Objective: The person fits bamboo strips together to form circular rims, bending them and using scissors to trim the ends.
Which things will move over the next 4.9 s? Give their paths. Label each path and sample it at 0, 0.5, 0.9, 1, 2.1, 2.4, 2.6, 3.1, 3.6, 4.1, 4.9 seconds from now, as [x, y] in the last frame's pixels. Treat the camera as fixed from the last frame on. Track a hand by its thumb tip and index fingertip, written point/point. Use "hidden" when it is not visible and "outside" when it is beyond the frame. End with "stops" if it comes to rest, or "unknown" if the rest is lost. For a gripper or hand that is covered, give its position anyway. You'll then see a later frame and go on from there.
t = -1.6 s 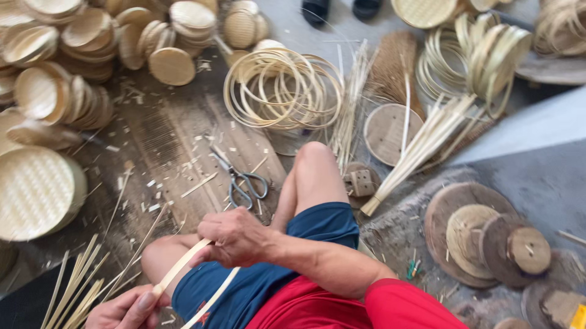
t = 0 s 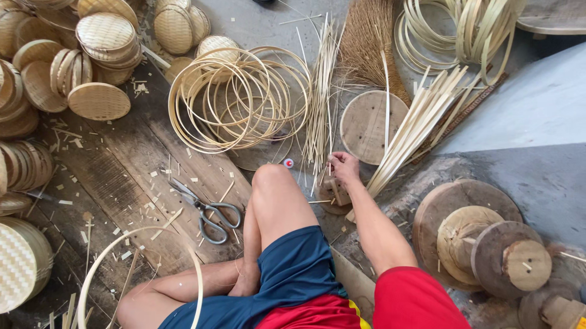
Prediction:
flat bamboo rim strip: [140, 285] [176, 234] [145, 283] [144, 290] [134, 311] [138, 320] [126, 300] [158, 305] [138, 305] [202, 302] [220, 308]
thin bamboo binding strip: [331, 137] [264, 231] [232, 292] [229, 297] [190, 300] [188, 309] outside [125, 322] outside [87, 304] [138, 324]
left hand: [130, 309]/[141, 303] [164, 292]/[179, 282] outside/[163, 323] outside outside outside/[165, 323] [140, 328]/[153, 324] outside outside outside outside
right hand: [327, 151]/[327, 148] [215, 264]/[219, 260] [173, 323]/[179, 319] outside/[179, 325] [151, 317]/[148, 302] outside outside outside outside outside outside

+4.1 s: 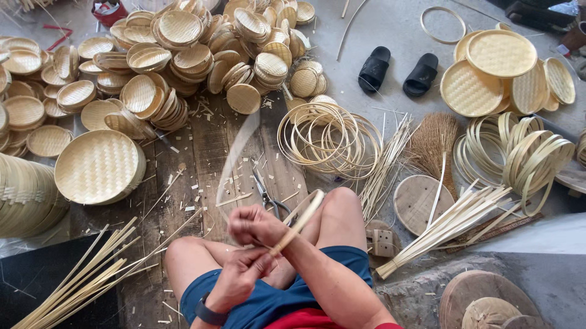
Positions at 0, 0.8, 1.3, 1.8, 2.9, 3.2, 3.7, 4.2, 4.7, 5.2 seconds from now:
flat bamboo rim strip: [295, 224] [302, 237] [244, 206] [274, 196] [205, 253] [220, 258] [215, 264] [236, 251] [256, 228] [243, 214]
thin bamboo binding strip: [224, 183] [252, 213] [246, 270] [304, 222] [285, 298] [251, 236] [247, 247] [255, 210] [252, 300] [266, 292]
left hand: [267, 256]/[274, 257] [264, 267]/[271, 269] [229, 237]/[230, 227] [237, 244]/[227, 231] [224, 241]/[229, 235] [232, 245]/[237, 240] [231, 241]/[234, 247] [200, 227]/[197, 227] [227, 236]/[226, 226] [228, 235]/[226, 228]
right hand: [236, 225]/[237, 230] [241, 236]/[237, 238] [240, 250]/[240, 245] [232, 230]/[231, 238] [244, 255]/[234, 252] [243, 240]/[246, 240] [246, 250]/[247, 243] [285, 206]/[283, 198] [232, 241]/[240, 251] [248, 272]/[263, 278]

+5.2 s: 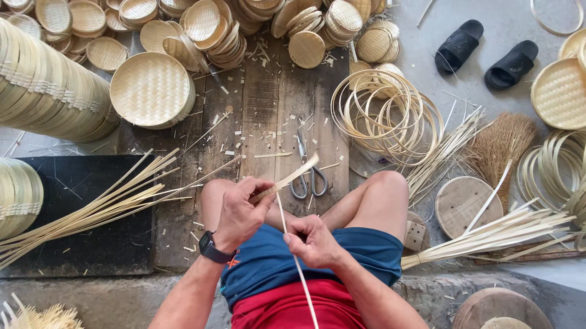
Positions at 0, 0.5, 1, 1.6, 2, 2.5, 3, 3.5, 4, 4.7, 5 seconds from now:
flat bamboo rim strip: [288, 178] [262, 135] [308, 238] [304, 230] [301, 222] [381, 108] hidden hidden hidden hidden hidden
flat bamboo rim strip: hidden hidden hidden hidden hidden hidden [162, 193] [219, 197] [259, 194] [190, 217] [189, 218]
thin bamboo binding strip: [297, 260] [323, 240] [309, 182] [323, 171] [360, 177] [408, 189] [382, 229] [300, 166] [412, 147] [260, 182] [261, 187]
left hand: [273, 196]/[272, 188] [255, 175]/[251, 167] [276, 159]/[288, 185] [278, 168]/[281, 188] [262, 173]/[268, 186] [171, 190]/[173, 200] [166, 183]/[168, 183] [228, 194]/[230, 192] [52, 245]/[61, 234] [149, 200]/[149, 211] [151, 196]/[152, 207]
right hand: [283, 236]/[296, 246] [317, 202]/[312, 205] [289, 189]/[288, 182] [306, 176]/[310, 167] [334, 172]/[331, 168] [397, 181]/[394, 187] [349, 212]/[348, 206] [299, 175]/[295, 168] [384, 128]/[423, 111] [236, 163]/[218, 156] [241, 164]/[220, 160]

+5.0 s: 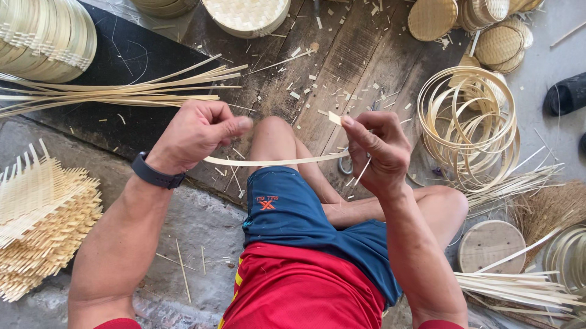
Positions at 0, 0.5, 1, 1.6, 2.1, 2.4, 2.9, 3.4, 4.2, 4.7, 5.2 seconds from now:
flat bamboo rim strip: [275, 163] [267, 161] [281, 163] [336, 135] [346, 128] [368, 162] [329, 149] [371, 174] [341, 145] [381, 179] [360, 128]
thin bamboo binding strip: [363, 169] [350, 154] [362, 159] [364, 166] [331, 166] [340, 167] [325, 136] [355, 185] [325, 186] [329, 126] [337, 170]
left hand: [245, 122]/[238, 133] [288, 141]/[284, 153] [302, 148]/[298, 155] [297, 147]/[298, 155] [308, 153]/[316, 158] [325, 172]/[327, 183] [330, 175]/[338, 171] [331, 179]/[332, 189] [329, 177]/[332, 173] [347, 204]/[351, 204] [330, 164]/[333, 168]
right hand: [348, 133]/[342, 123] [319, 162]/[291, 149] [327, 163]/[311, 150] [349, 165]/[349, 149] [335, 175]/[331, 177] [337, 164]/[335, 166] [348, 169]/[355, 160] [353, 181]/[351, 191] [336, 192]/[342, 184] [345, 148]/[335, 155] [343, 182]/[342, 181]

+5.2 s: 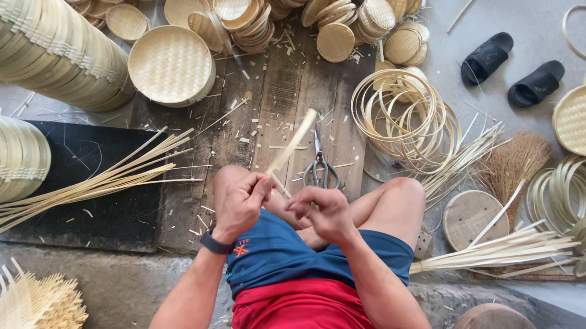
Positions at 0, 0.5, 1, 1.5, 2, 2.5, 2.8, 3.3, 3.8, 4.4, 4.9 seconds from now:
flat bamboo rim strip: [291, 146] [273, 163] [282, 150] [287, 242] [216, 219] [229, 222] [264, 239] [239, 155] [266, 158] [203, 114] [299, 212]
thin bamboo binding strip: [284, 190] [288, 191] [272, 174] [250, 183] [267, 186] [262, 172] [249, 174] [196, 162] [237, 182] [330, 152] hidden
left hand: [277, 187]/[282, 189] [279, 195]/[287, 182] [257, 178]/[251, 167] [245, 193]/[246, 192] [250, 184]/[255, 188] [262, 181]/[267, 187] [263, 175]/[262, 189] [199, 149]/[196, 148] [228, 171]/[230, 161] [243, 182]/[245, 178] [266, 171]/[276, 171]
right hand: [294, 199]/[292, 199] [290, 196]/[287, 183] [263, 177]/[251, 174] [249, 185]/[248, 184] [276, 184]/[265, 180] [275, 179]/[278, 180] [270, 186]/[272, 183] [320, 156]/[309, 156] [241, 194]/[251, 209] [342, 179]/[343, 199] [301, 183]/[312, 148]

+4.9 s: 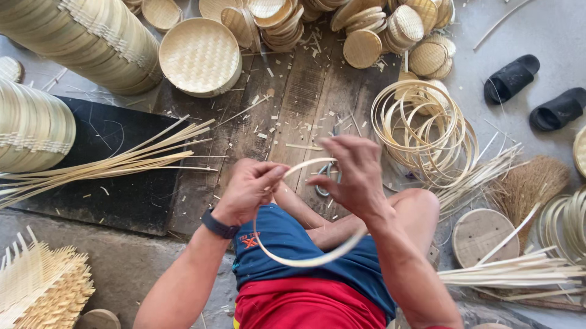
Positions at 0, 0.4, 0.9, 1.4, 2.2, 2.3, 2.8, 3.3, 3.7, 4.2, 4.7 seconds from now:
flat bamboo rim strip: [309, 212] [331, 238] [338, 230] [407, 114] hidden hidden hidden hidden hidden hidden hidden
flat bamboo rim strip: hidden hidden hidden hidden [247, 171] [292, 174] [242, 198] [237, 202] [248, 200] [318, 173] [291, 175]
left hand: [282, 168]/[291, 169] [302, 151]/[299, 196] [306, 152]/[304, 190] [203, 151]/[209, 154] [175, 167]/[176, 163] [122, 177]/[127, 171] [182, 159]/[195, 153] [256, 174]/[260, 181] [266, 184]/[257, 197] [270, 177]/[272, 180] [264, 175]/[265, 184]
right hand: [316, 183]/[331, 149] [304, 188]/[322, 180] [318, 183]/[329, 180] [414, 169]/[407, 167] [376, 173]/[369, 171] [450, 168]/[452, 165] [289, 160]/[285, 153] [270, 180]/[260, 177] [279, 192]/[269, 185] [352, 195]/[359, 184] [430, 217]/[431, 219]

